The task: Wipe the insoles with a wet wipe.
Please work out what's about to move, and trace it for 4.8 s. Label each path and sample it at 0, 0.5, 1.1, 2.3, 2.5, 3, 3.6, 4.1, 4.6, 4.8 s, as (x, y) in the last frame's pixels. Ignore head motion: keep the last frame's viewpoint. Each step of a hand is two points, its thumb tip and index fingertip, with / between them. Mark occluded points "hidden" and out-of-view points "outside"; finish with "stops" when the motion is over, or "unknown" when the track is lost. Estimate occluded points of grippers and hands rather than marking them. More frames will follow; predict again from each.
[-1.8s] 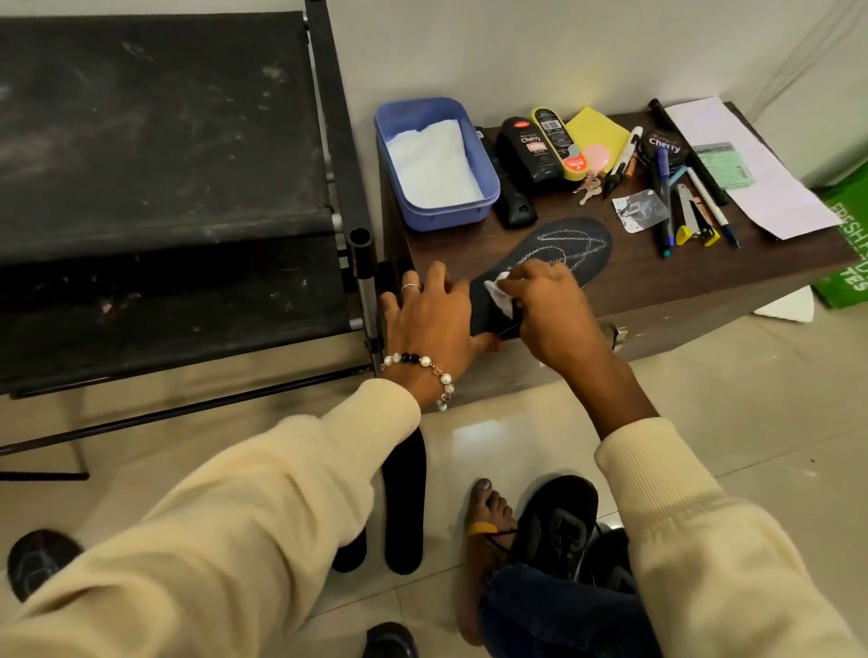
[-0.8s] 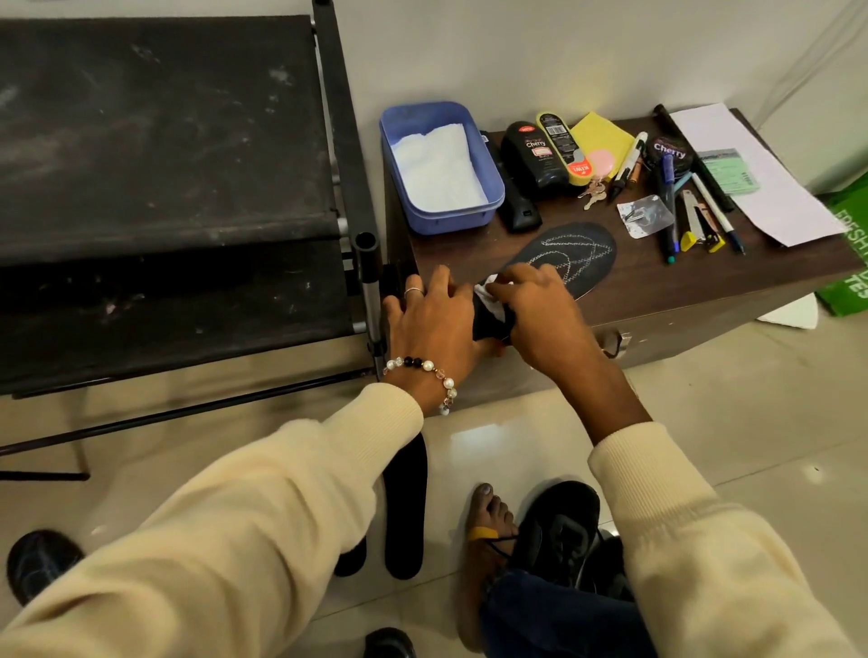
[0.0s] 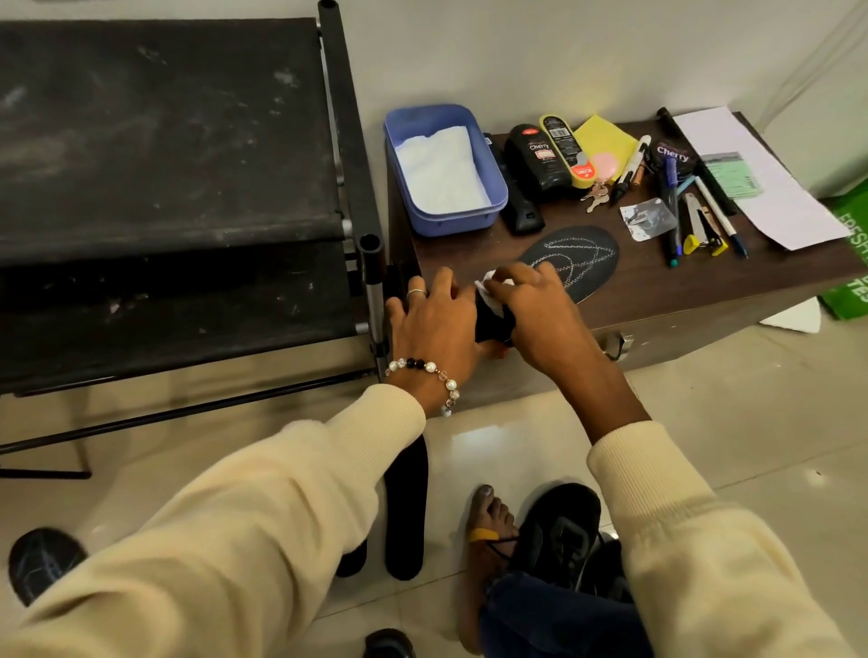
black insole: (533, 262) (518, 282) (520, 294) (513, 283) (511, 291) (505, 287) (521, 263) (521, 263) (502, 297) (518, 275)
crumpled white wet wipe: (491, 292) (518, 310) (545, 310) (514, 321) (549, 311) (519, 300) (496, 294) (494, 292) (527, 298) (496, 303)
right hand: (505, 311)/(485, 266) (563, 318)/(518, 283) (576, 322)/(545, 285) (536, 319)/(503, 293) (571, 321)/(547, 290) (548, 306)/(521, 273) (517, 302)/(485, 264) (523, 303)/(492, 263) (562, 317)/(520, 278) (526, 311)/(482, 277)

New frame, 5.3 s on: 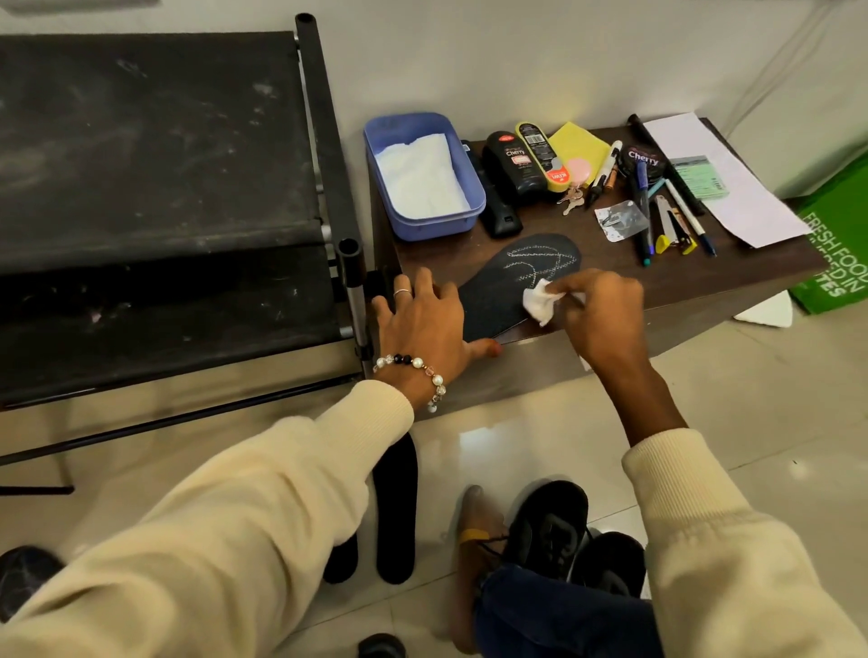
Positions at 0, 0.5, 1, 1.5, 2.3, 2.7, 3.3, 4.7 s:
black insole: (494, 297) (490, 288) (486, 282) (482, 283) (497, 265) (483, 315) (483, 301) (493, 303)
crumpled white wet wipe: (540, 303) (502, 308) (496, 303) (495, 301) (472, 295) (474, 283) (516, 286) (532, 286)
right hand: (566, 293)/(553, 278) (528, 313)/(512, 301) (525, 306)/(505, 282) (522, 304)/(500, 277) (486, 308)/(474, 287) (497, 302)/(480, 262) (548, 308)/(523, 267) (538, 287)/(533, 278)

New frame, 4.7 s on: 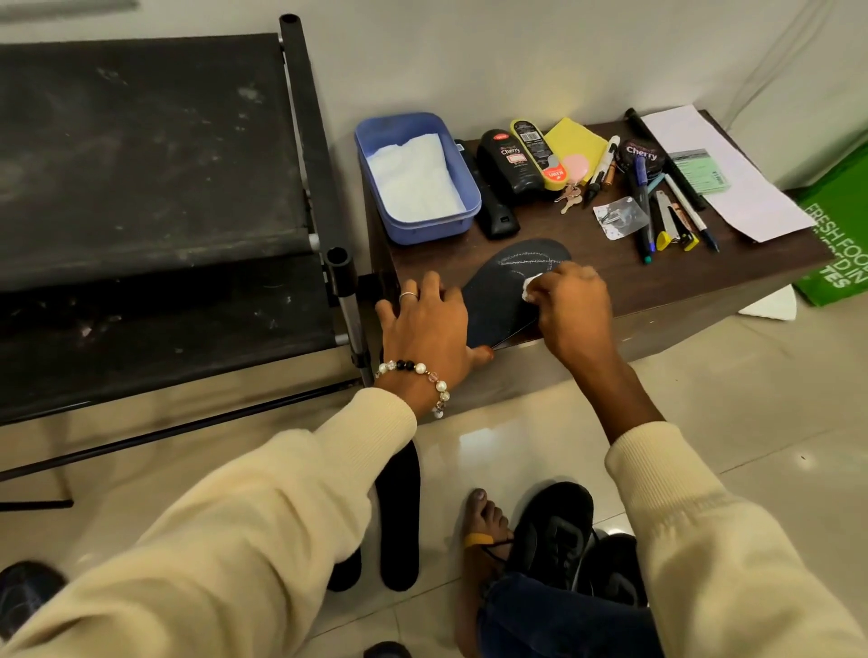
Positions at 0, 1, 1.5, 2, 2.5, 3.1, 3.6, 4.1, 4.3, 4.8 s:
crumpled white wet wipe: (530, 288) (517, 267) (525, 265) (546, 259) (514, 264) (558, 273) (560, 297) (544, 297) (561, 268) (473, 272)
right hand: (536, 289)/(531, 279) (535, 277)/(521, 257) (542, 272)/(528, 258) (561, 261)/(547, 248) (531, 265)/(515, 250) (566, 278)/(564, 259) (575, 285)/(569, 269) (550, 295)/(540, 281) (569, 265)/(566, 258) (486, 271)/(470, 259)

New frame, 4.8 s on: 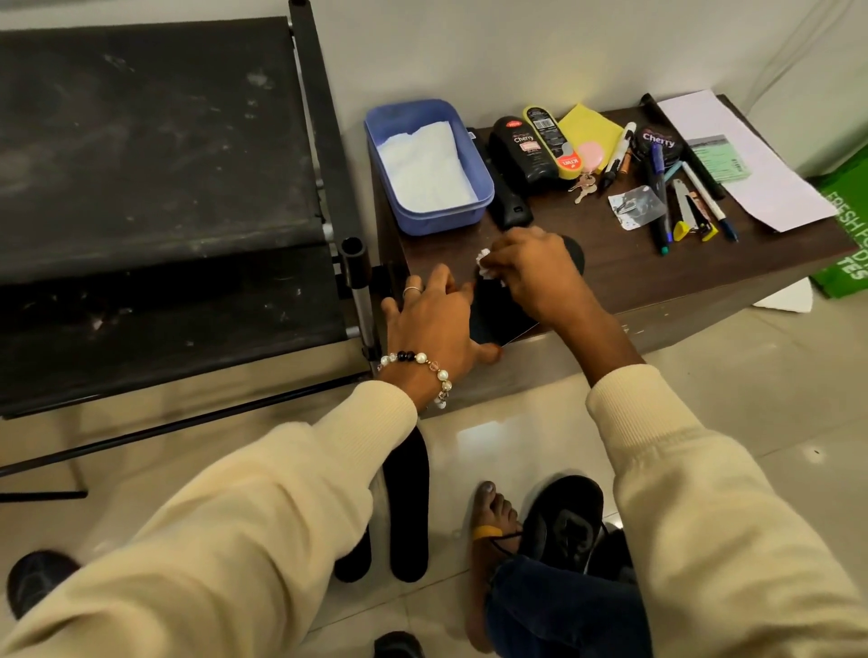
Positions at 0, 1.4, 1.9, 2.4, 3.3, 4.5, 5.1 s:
black insole: (496, 311) (504, 287) (505, 325) (496, 344) outside (94, 572) (94, 572)
black insole with white scribbles: (41, 579) (41, 579) (41, 579) (41, 579) (41, 579) (66, 621) (50, 624)
crumpled white wet wipe: (486, 263) (449, 334) (550, 368) (539, 503) outside (129, 630) (121, 626)
left hand: (502, 350)/(473, 291) (472, 383)/(422, 285) (425, 359)/(432, 351) (390, 464)/(407, 427) outside outside outside/(46, 651)
right hand: (499, 262)/(482, 250) (466, 341)/(449, 325) (553, 332)/(560, 330) (522, 421)/(517, 423) outside (78, 648)/(86, 619) (70, 653)/(85, 609)

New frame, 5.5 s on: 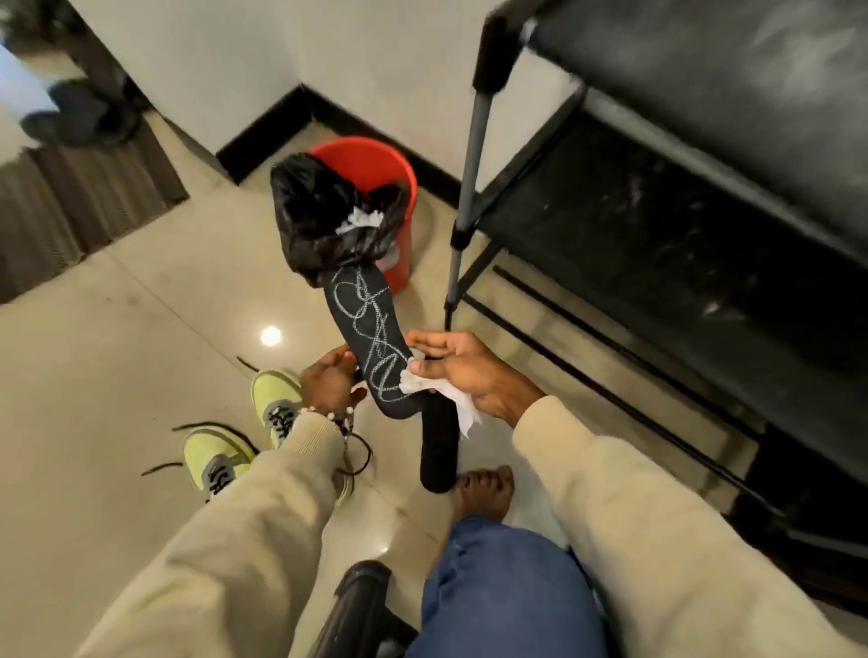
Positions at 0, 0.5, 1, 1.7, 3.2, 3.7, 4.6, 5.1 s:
black insole with white scribbles: (370, 336) (448, 274) hidden outside outside outside outside outside
crumpled white wet wipe: (441, 389) (611, 479) hidden outside outside outside outside outside
left hand: (352, 357)/(364, 346) (376, 296)/(404, 313) outside outside outside outside outside outside
right hand: (410, 374)/(409, 340) (564, 395)/(555, 312) unknown

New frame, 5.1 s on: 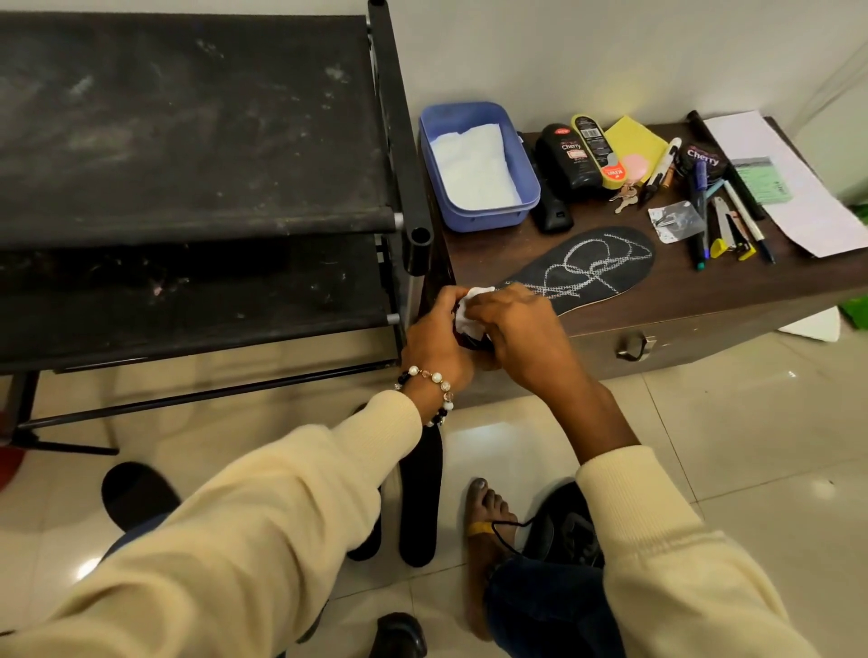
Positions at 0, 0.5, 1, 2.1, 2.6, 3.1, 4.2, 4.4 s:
crumpled white wet wipe: (469, 311) (465, 306) (474, 325) (510, 342) (544, 337) (526, 321) (491, 321) (505, 309)
left hand: (492, 341)/(476, 297) (471, 329)/(477, 310) (500, 340)/(477, 296) (518, 356)/(478, 296) stops
right hand: (486, 336)/(468, 330) (483, 344)/(466, 347) (494, 335)/(470, 335) (516, 350)/(504, 341) (534, 302)/(526, 296) (532, 326)/(522, 318) (492, 319)/(486, 309) (513, 300)/(513, 292)

